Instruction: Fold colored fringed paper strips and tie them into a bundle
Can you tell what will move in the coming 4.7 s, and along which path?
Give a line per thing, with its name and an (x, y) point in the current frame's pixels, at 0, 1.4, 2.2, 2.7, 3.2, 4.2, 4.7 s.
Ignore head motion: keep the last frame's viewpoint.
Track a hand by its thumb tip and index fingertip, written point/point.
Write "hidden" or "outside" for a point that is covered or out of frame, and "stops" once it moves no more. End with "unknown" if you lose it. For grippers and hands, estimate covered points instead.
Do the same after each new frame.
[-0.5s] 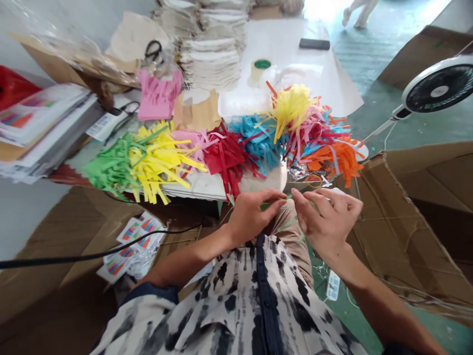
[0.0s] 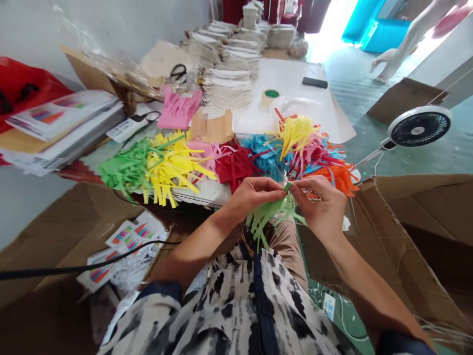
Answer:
light green fringed paper tassel: (272, 210) (236, 199) (242, 191) (243, 194) (244, 196) (249, 199) (248, 195)
left hand: (291, 196)/(284, 197) (217, 164)/(219, 167) (243, 175)/(243, 178) (244, 179)/(245, 182) (245, 181)/(246, 183) (254, 186)/(253, 186) (254, 183)/(250, 182)
right hand: (291, 186)/(290, 189) (243, 116)/(245, 117) (245, 170)/(247, 171) (249, 176)/(250, 176) (250, 178)/(251, 177) (254, 182)/(255, 182) (256, 182)/(256, 181)

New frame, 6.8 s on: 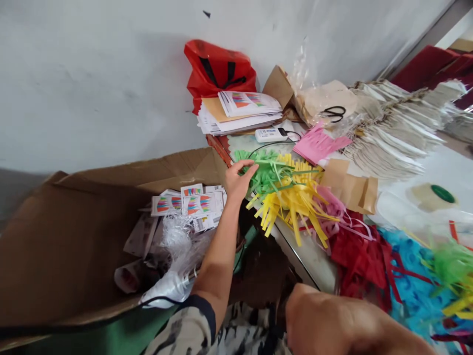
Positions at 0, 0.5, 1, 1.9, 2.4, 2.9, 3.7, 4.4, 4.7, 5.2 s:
light green fringed paper sheet: (268, 166) (261, 168) (262, 164) (362, 254) outside hidden outside outside outside outside
left hand: (256, 164)/(254, 163) (261, 169)/(260, 166) (256, 164)/(255, 162) (247, 161)/(248, 161) (309, 184)/(309, 187) unknown

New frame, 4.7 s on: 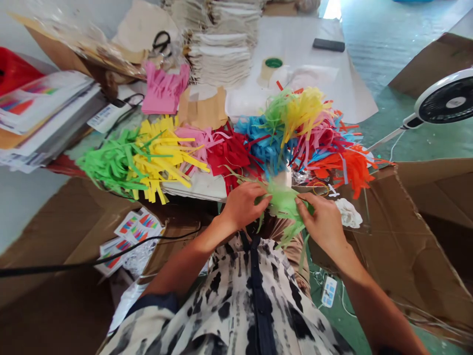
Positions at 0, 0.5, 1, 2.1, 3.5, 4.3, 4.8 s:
light green fringed paper sheet: (283, 202) (281, 201) (290, 205) (280, 204) (274, 200) (285, 207) (262, 196)
left hand: (270, 197)/(268, 200) (267, 188)/(262, 188) (282, 206)/(284, 199) (267, 218)/(275, 213) (260, 194)/(256, 196) (263, 202)/(271, 203) (243, 195)/(247, 201)
right hand: (297, 201)/(295, 201) (294, 195)/(299, 198) (302, 204)/(299, 193) (285, 224)/(281, 205) (288, 198)/(293, 205) (309, 221)/(300, 216) (280, 211)/(277, 203)

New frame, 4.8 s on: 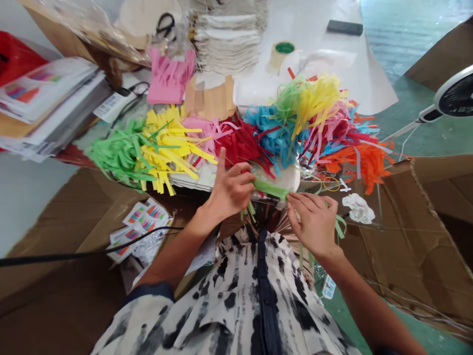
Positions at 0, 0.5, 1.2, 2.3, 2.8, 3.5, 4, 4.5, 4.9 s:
light green fringed paper sheet: (271, 189) (282, 193) (284, 191) (282, 191) (288, 190) (287, 190) (282, 203) (278, 224) (288, 212)
left hand: (252, 188)/(255, 194) (275, 192)/(275, 193) (272, 188)/(271, 190) (260, 187)/(265, 190) (281, 188)/(277, 188) (275, 190)/(283, 190) (277, 211)/(281, 209) (299, 207)/(296, 203) (300, 182)/(292, 186)
right hand: (289, 204)/(286, 196) (285, 199)/(285, 194) (299, 196)/(297, 197) (312, 205)/(304, 198) (296, 192)/(295, 193) (298, 193)/(292, 191) (286, 209)/(282, 207) (308, 190)/(303, 189) (300, 166)/(295, 169)

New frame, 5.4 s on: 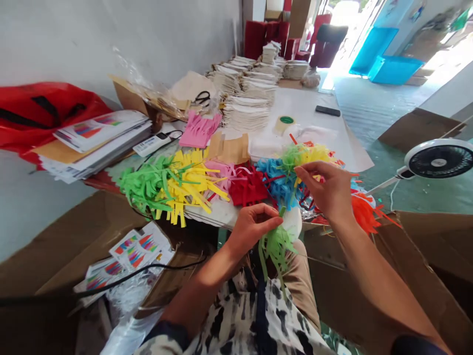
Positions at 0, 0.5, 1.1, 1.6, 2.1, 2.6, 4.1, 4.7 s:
light green fringed paper sheet: (278, 243) (247, 229) (224, 242) (241, 258) (246, 288) (247, 279) (272, 279) (304, 247)
left hand: (287, 221)/(278, 220) (256, 211)/(254, 212) (238, 206)/(238, 209) (255, 225)/(254, 225) (265, 250)/(264, 249) (274, 262)/(276, 264) (289, 260)/(285, 267) (297, 254)/(289, 265)
right hand: (294, 170)/(294, 172) (257, 154)/(260, 150) (261, 145)/(261, 146) (260, 226)/(256, 226) (278, 246)/(277, 249) (285, 260)/(285, 268) (293, 250)/(296, 256) (328, 223)/(321, 226)

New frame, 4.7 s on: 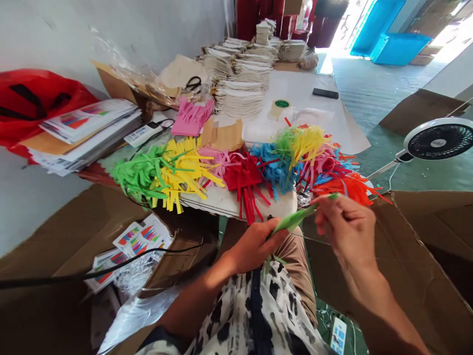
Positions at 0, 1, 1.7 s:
light green fringed paper sheet: (293, 221) (285, 141) (285, 141)
left hand: (288, 231)/(281, 243) (241, 271)/(244, 273) (134, 322)/(133, 312)
right hand: (318, 199)/(312, 203) (233, 231)/(227, 230) (151, 292)/(155, 298)

